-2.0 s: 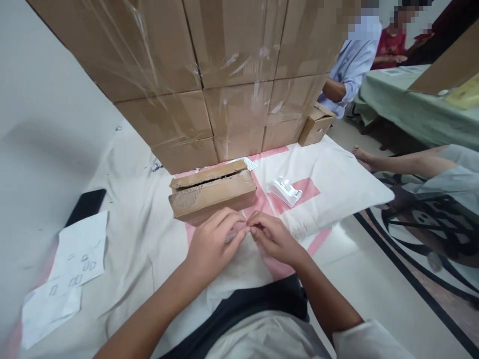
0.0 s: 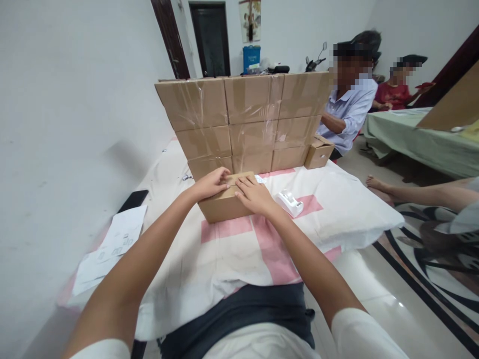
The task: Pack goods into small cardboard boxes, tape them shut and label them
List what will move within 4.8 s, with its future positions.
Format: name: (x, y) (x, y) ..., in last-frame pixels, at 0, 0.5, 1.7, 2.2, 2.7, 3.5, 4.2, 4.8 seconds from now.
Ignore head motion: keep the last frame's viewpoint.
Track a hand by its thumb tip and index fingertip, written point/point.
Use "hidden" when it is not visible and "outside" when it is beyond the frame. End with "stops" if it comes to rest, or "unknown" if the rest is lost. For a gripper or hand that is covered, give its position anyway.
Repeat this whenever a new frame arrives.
white label sheet: (259, 179) (259, 179) (246, 186) (248, 184) (247, 185) (257, 175) (256, 181) (254, 179)
left hand: (230, 186)/(230, 176) (225, 182)/(223, 180) (213, 187)/(211, 191) (211, 190)/(210, 191) unknown
right hand: (236, 192)/(235, 182) (235, 199)/(232, 189) (249, 186)/(249, 184) (252, 182)/(250, 182) (253, 183)/(249, 183) (261, 171)/(259, 175) (260, 174)/(256, 178) (262, 176)/(259, 175)

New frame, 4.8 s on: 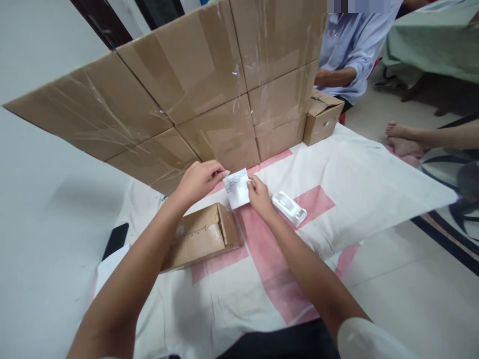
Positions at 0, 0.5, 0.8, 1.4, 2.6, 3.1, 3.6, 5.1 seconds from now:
small cardboard box with taped seam: (202, 237) (202, 237) (202, 237) (195, 239) (197, 239) (195, 240) (195, 240) (352, 143)
small white sticker: (226, 174) (233, 195) (237, 196) (232, 221) (232, 229) (233, 230) (232, 229) hidden
left hand: (227, 174)/(225, 179) (232, 192)/(224, 196) (215, 206)/(204, 202) (162, 224)/(165, 219) (165, 230)/(162, 222) (166, 233)/(162, 222) (168, 231)/(163, 221) (166, 257)/(161, 250)
right hand: (246, 182)/(242, 179) (234, 190)/(234, 202) (234, 192)/(237, 200) (235, 228)/(235, 230) (233, 229)/(235, 232) (233, 230)/(238, 230) (232, 229)/(237, 231) (342, 169)/(409, 145)

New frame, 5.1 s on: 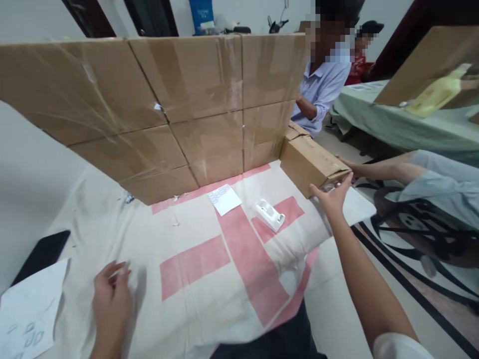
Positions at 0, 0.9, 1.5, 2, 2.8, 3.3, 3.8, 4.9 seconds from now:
small cardboard box with torn flaps: hidden (77, 148) (70, 159) (12, 197) (39, 194) (57, 198) (54, 195) (94, 271)
green canister: hidden hidden (109, 128) (109, 128) (109, 128) hidden hidden (180, 234)
left hand: (127, 271)/(119, 264) (113, 189)/(109, 185) (103, 195)/(68, 200) (91, 198)/(74, 208) (88, 205)/(26, 234) (93, 207)/(26, 236) (88, 208)/(26, 235) (100, 321)/(20, 327)
right hand: (308, 184)/(349, 170) (73, 193)/(53, 167) (72, 169)/(73, 155) (17, 191)/(39, 176) (110, 152)/(122, 147) unknown

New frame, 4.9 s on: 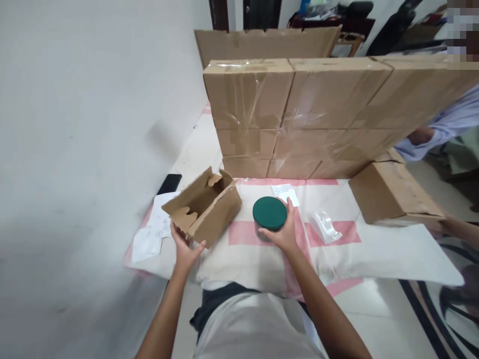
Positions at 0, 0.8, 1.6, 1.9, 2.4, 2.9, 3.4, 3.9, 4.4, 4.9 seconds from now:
small cardboard box with torn flaps: (206, 209) (246, 241) (258, 227) (257, 225) (258, 223) (255, 215) (252, 215) (259, 215) stops
green canister: (269, 214) hidden (253, 213) (246, 219) (257, 214) stops
left hand: (205, 238)/(174, 220) (226, 245)/(220, 214) (225, 227)/(219, 227) (225, 228)/(219, 227) (226, 245)/(229, 215) (221, 223)/(224, 208) (226, 227)/(248, 214) (253, 238)/(262, 215) (334, 248)/(329, 218) (331, 244)/(321, 214)

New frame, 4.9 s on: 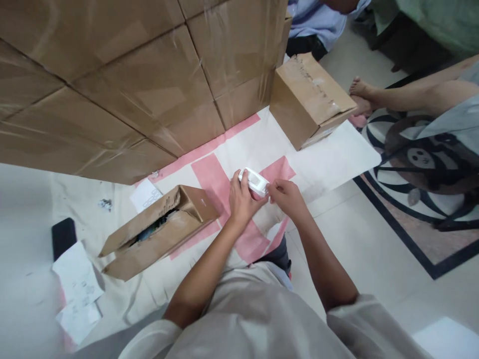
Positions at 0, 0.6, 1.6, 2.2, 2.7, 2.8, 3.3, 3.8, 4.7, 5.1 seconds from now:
small cardboard box with torn flaps: (159, 232) (159, 232) (159, 232) (150, 230) (155, 229) (154, 229) (149, 230) (144, 234) (87, 282) (87, 282)
white label sheet: (145, 194) (145, 194) (145, 194) (145, 194) (145, 194) (145, 194) (145, 194) (145, 194) (103, 206) (5, 270)
strip of clear tape: hidden (270, 191) (181, 270) (161, 230) (160, 232) (160, 232) (160, 232) (160, 233) (132, 271) (132, 271)
left hand: (268, 194)/(246, 170) (269, 194)/(246, 170) (146, 297)/(143, 298) (100, 265)/(111, 267) (124, 251)/(122, 242) (123, 249)/(119, 236) (118, 250)/(118, 236) (119, 251)/(120, 233) (72, 298)/(53, 281) (47, 262)/(58, 262)
right hand: (268, 185)/(274, 195) (268, 188)/(270, 196) (171, 267)/(167, 255) (147, 251)/(136, 232) (147, 251)/(135, 232) (146, 251)/(135, 233) (144, 252)/(136, 232) (144, 255)/(134, 239) (127, 196)/(130, 196) (43, 249)/(49, 235)

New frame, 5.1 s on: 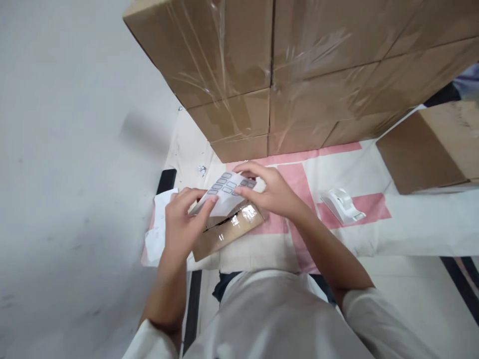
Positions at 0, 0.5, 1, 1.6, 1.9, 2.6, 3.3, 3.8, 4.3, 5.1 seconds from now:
small cardboard box with torn flaps: (226, 228) (226, 228) (226, 228) (226, 228) (226, 228) (226, 228) (226, 228) (226, 228) (226, 228) (240, 216)
white label sheet: (225, 193) (275, 204) (285, 207) (288, 213) (288, 212) (279, 184) (279, 165) (279, 164) (280, 162) (283, 168)
small white sticker: hidden hidden hidden hidden (281, 212) (247, 210) (241, 209) (240, 209) (241, 209) (268, 207)
left hand: (216, 198)/(213, 201) (261, 206)/(247, 194) (280, 219)/(286, 212) (285, 221)/(285, 214) (275, 214)/(278, 215) (242, 212)/(244, 214) (236, 210)/(239, 213) (236, 210)/(238, 213) (236, 210)/(238, 212) (232, 211)/(225, 205)
right hand: (234, 190)/(231, 182) (285, 209)/(276, 209) (292, 219)/(292, 231) (299, 219)/(295, 228) (301, 217)/(294, 224) (278, 195)/(276, 183) (272, 169)/(281, 159) (269, 168)/(277, 158) (270, 163)/(279, 159) (269, 208)/(270, 209)

